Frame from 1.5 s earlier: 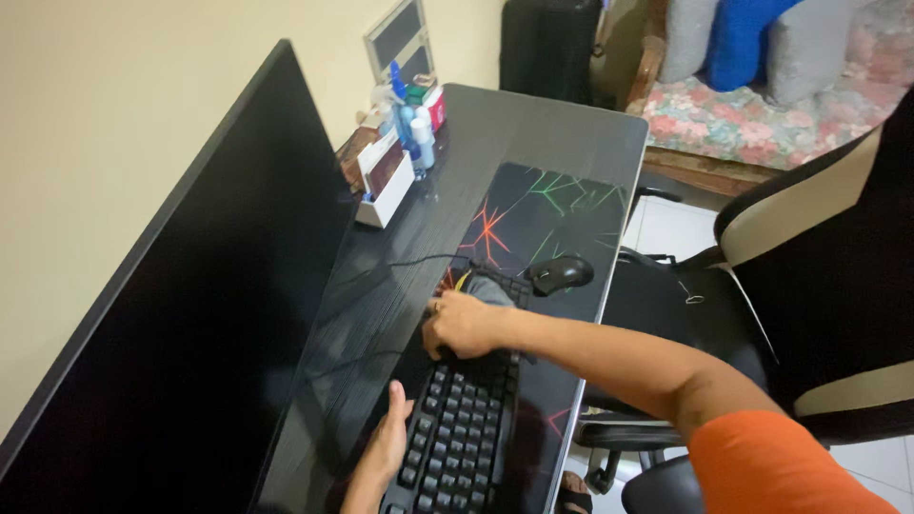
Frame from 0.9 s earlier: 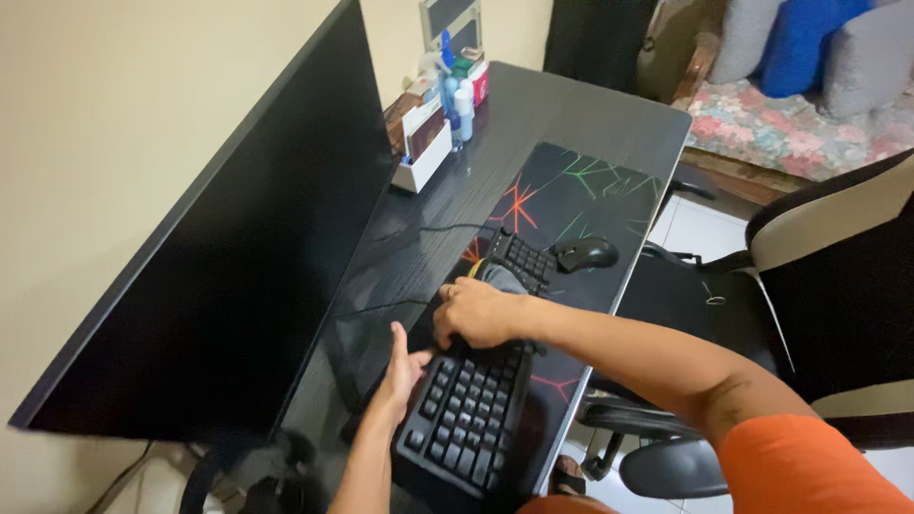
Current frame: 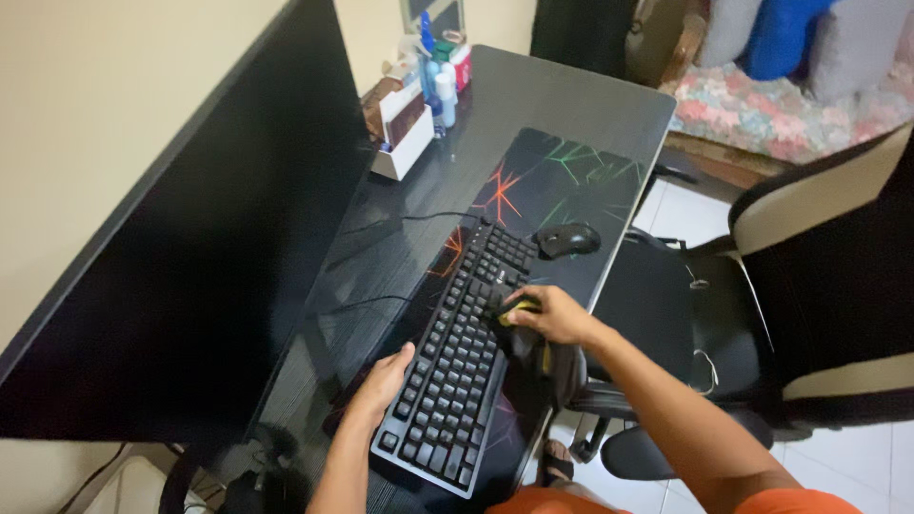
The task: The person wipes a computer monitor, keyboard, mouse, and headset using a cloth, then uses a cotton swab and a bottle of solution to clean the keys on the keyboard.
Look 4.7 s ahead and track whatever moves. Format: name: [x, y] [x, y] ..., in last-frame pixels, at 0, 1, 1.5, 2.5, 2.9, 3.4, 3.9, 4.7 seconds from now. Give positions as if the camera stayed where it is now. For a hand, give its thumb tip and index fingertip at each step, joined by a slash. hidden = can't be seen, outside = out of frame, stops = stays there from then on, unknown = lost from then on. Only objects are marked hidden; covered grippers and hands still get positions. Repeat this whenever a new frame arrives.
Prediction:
yellow and gray cloth: [531, 336] [510, 287] [517, 284] [501, 339] [501, 329] [517, 325] [522, 382] [490, 363]
black keyboard: [457, 357] [457, 358] [461, 367] [461, 359] [461, 360] [463, 358] [466, 346] [473, 329]
left hand: [407, 345]/[425, 356] [413, 355]/[423, 362] [416, 359]/[422, 370] [412, 363]/[420, 377] [413, 359]/[424, 372] [418, 357]/[422, 383] [421, 355]/[438, 370] [428, 340]/[437, 350]
right hand: [511, 319]/[507, 306] [450, 315]/[448, 293] [468, 316]/[464, 294] [434, 360]/[438, 342] [436, 365]/[436, 348] [478, 357]/[463, 340] [495, 373]/[513, 353] [440, 387]/[438, 362]

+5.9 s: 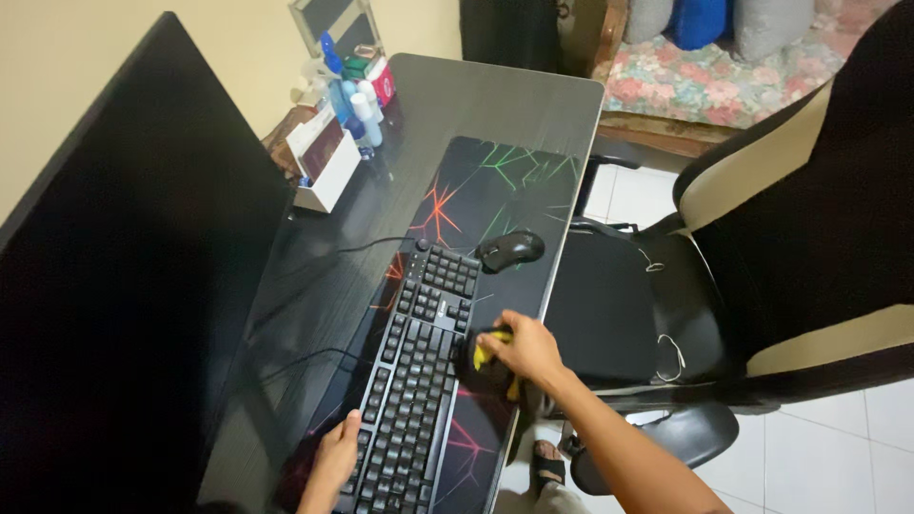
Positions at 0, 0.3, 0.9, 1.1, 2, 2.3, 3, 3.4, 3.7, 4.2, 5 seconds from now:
yellow and gray cloth: [493, 360] [502, 326] [491, 301] [499, 312] [485, 316] [498, 285] [487, 274] [479, 298] [486, 327] [497, 333] [488, 366]
black keyboard: [413, 383] [412, 377] [408, 373] [406, 369] [411, 367] [410, 368] [402, 369] [410, 362] [412, 362] [409, 369] [404, 363]
left hand: [355, 414]/[361, 421] [352, 408]/[357, 416] [349, 402]/[352, 410] [349, 403]/[350, 410] [351, 405]/[351, 411] [351, 401]/[350, 416] [351, 401]/[353, 416] [356, 396]/[355, 407] [353, 395]/[354, 404] [355, 386]/[357, 398] [351, 393]/[355, 404]
right hand: [478, 341]/[497, 331] [442, 316]/[459, 303] [439, 321]/[441, 308] [449, 321]/[453, 300] [441, 291]/[459, 279] [437, 278]/[449, 266] [435, 277]/[444, 264] [443, 285]/[455, 268] [448, 310]/[461, 293] [471, 304]/[490, 295] [458, 326]/[468, 316]

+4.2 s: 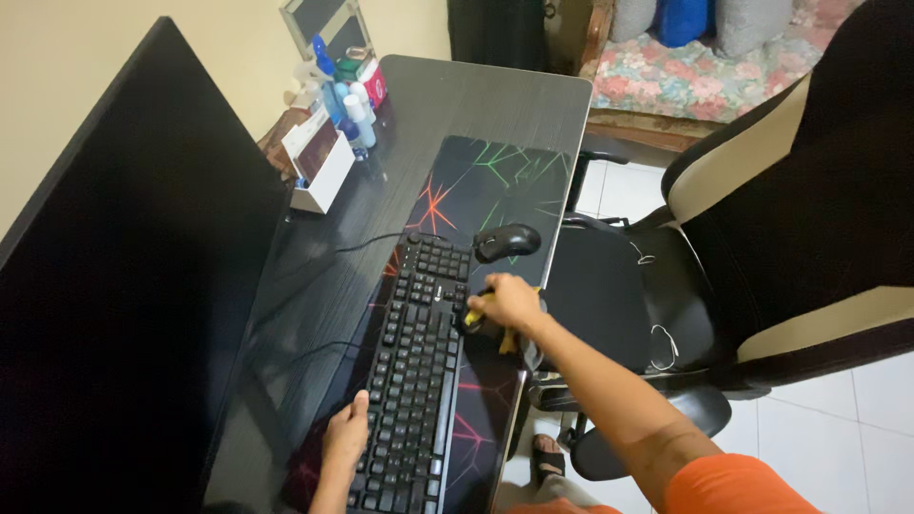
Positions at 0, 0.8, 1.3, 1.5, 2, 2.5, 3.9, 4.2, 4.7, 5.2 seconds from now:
yellow and gray cloth: [497, 331] [490, 365] [490, 328] [498, 341] [515, 289] [505, 292] [504, 305] [504, 318] [526, 283] [507, 301]
left hand: [363, 392]/[364, 405] [359, 400]/[362, 411] [357, 407]/[360, 427] [360, 409]/[360, 420] [363, 414]/[361, 424] [364, 414]/[361, 425] [356, 415]/[358, 424] [359, 413]/[360, 427] [364, 410]/[368, 420] [362, 406]/[367, 422]
right hand: [471, 305]/[488, 296] [459, 327]/[468, 318] [463, 282]/[465, 272] [470, 304]/[467, 297] [467, 292]/[462, 280] [453, 293]/[452, 282] [451, 283]/[449, 277] [467, 291]/[464, 288] [477, 295]/[469, 278] [471, 329]/[457, 303]

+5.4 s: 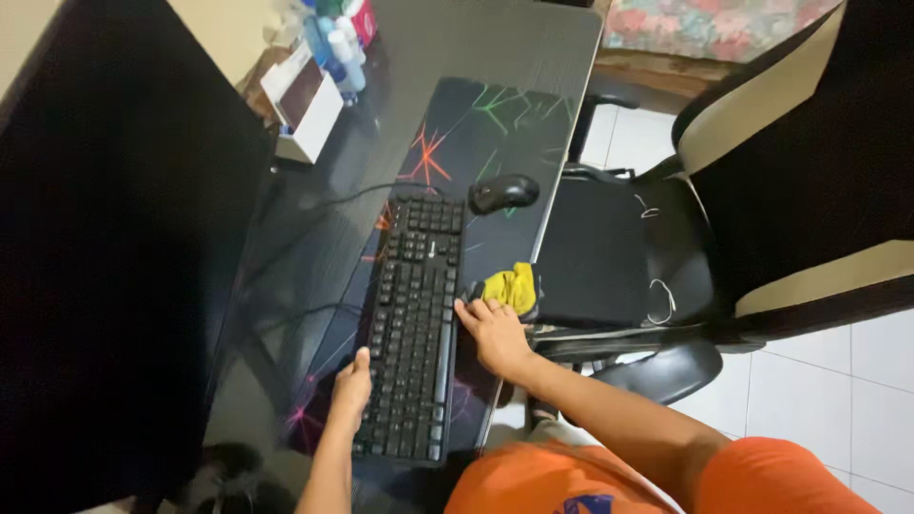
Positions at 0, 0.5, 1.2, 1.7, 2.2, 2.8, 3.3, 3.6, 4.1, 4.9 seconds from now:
yellow and gray cloth: [510, 291] [512, 337] [502, 333] [509, 350] [520, 318] [527, 332] [525, 333] [520, 330] [520, 331] [523, 342]
black keyboard: [413, 326] [426, 323] [422, 322] [429, 321] [437, 309] [445, 298] [456, 297] stops
left hand: [365, 352]/[373, 367] [377, 349]/[383, 361] [376, 347]/[386, 362] [380, 347]/[386, 360] [388, 355]/[405, 358] [401, 338]/[411, 343] [412, 329]/[413, 334] [412, 334]/[417, 338] stops
right hand: [483, 339]/[459, 305] [482, 379]/[467, 361] [463, 350]/[462, 332] [466, 338]/[470, 330] [477, 341]/[483, 330] [495, 369]/[488, 357] [481, 363]/[481, 356] [467, 360]/[469, 353] [462, 366]/[459, 356] [461, 359]/[470, 361]

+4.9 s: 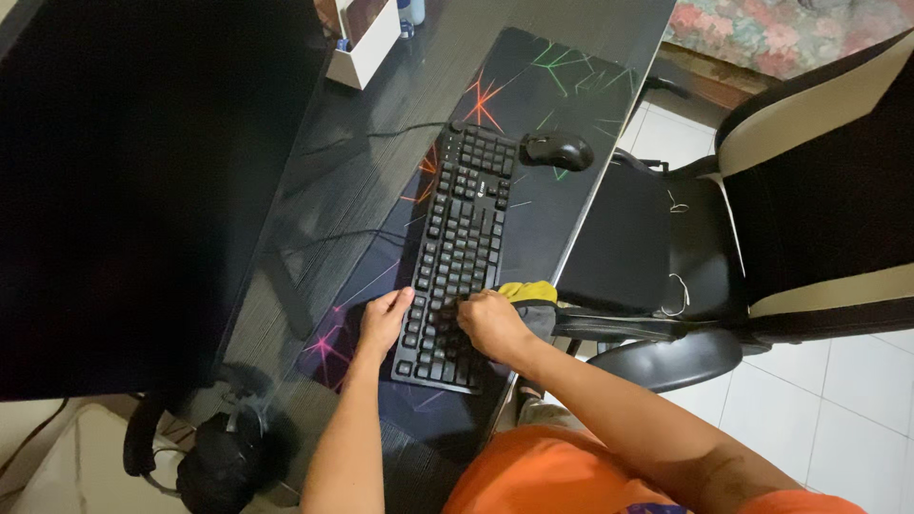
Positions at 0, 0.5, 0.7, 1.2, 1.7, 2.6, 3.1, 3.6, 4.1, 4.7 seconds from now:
yellow and gray cloth: [526, 308] [532, 331] [537, 324] [562, 240] [538, 224] [535, 243] [522, 270] [518, 265] [514, 261] [497, 261]
black keyboard: [456, 257] [454, 259] [451, 260] [445, 262] [441, 261] [451, 268] [448, 270] [447, 267] [441, 263] [408, 270]
left hand: [409, 291]/[412, 296] [402, 294]/[407, 299] [401, 295]/[406, 299] [394, 298]/[397, 301] [393, 297]/[398, 301] [402, 307]/[407, 309] [400, 307]/[404, 311] [398, 303]/[400, 306] [394, 299]/[396, 304] [360, 282]/[360, 298]
right hand: [461, 319]/[468, 322] [502, 306]/[502, 304] [532, 287]/[526, 280] [574, 190]/[561, 182] [545, 271]/[562, 242] [523, 262]/[519, 250] [459, 333]/[458, 321] [442, 337]/[447, 330] [443, 330]/[445, 325] [490, 263]/[509, 225]

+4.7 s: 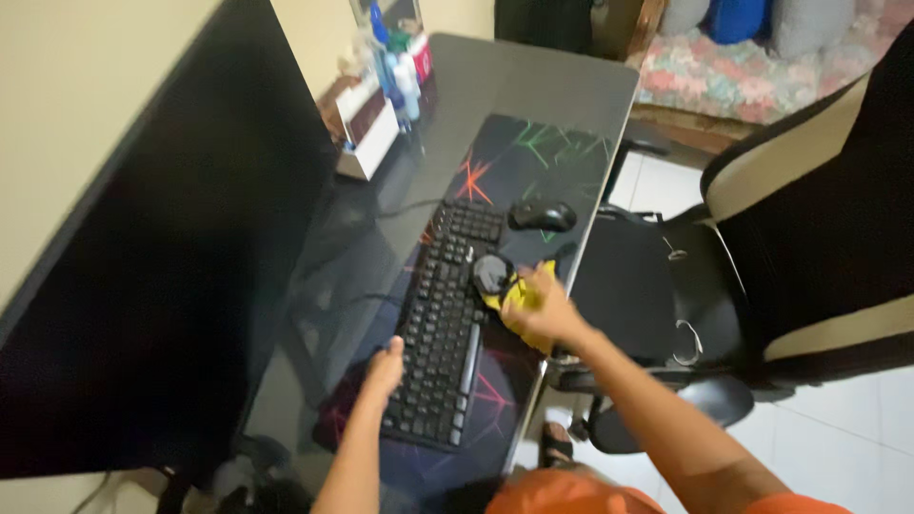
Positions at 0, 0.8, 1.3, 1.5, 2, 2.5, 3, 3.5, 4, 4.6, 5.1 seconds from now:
yellow and gray cloth: [517, 297] [526, 281] [526, 281] [526, 281] [526, 281] [526, 281] [526, 281] [526, 281] [526, 281] hidden hidden
black keyboard: [441, 323] [466, 289] stops
white organizer box: [363, 138] [379, 158] [375, 151] [371, 148] [424, 176] [493, 188] stops
maroon passport and brown wallet: [353, 110] [353, 110] [353, 110] [353, 110] [353, 110] [353, 110] [519, 140] [525, 135] stops
left hand: [399, 337]/[399, 354] [392, 209]/[367, 193] [367, 194]/[351, 170] [363, 192]/[348, 172] [401, 208]/[384, 192] [472, 195]/[441, 177] [523, 201]/[517, 175] [470, 163]/[455, 159] [489, 162]/[456, 142] [484, 155]/[480, 161] [493, 161]/[494, 159]
right hand: [512, 305]/[525, 270] [477, 231]/[479, 217] [368, 178]/[388, 185] [363, 186]/[390, 177] [443, 199]/[447, 189] [508, 209]/[514, 197] [508, 165]/[530, 142] [516, 172]/[527, 124] [514, 180]/[512, 160] stops

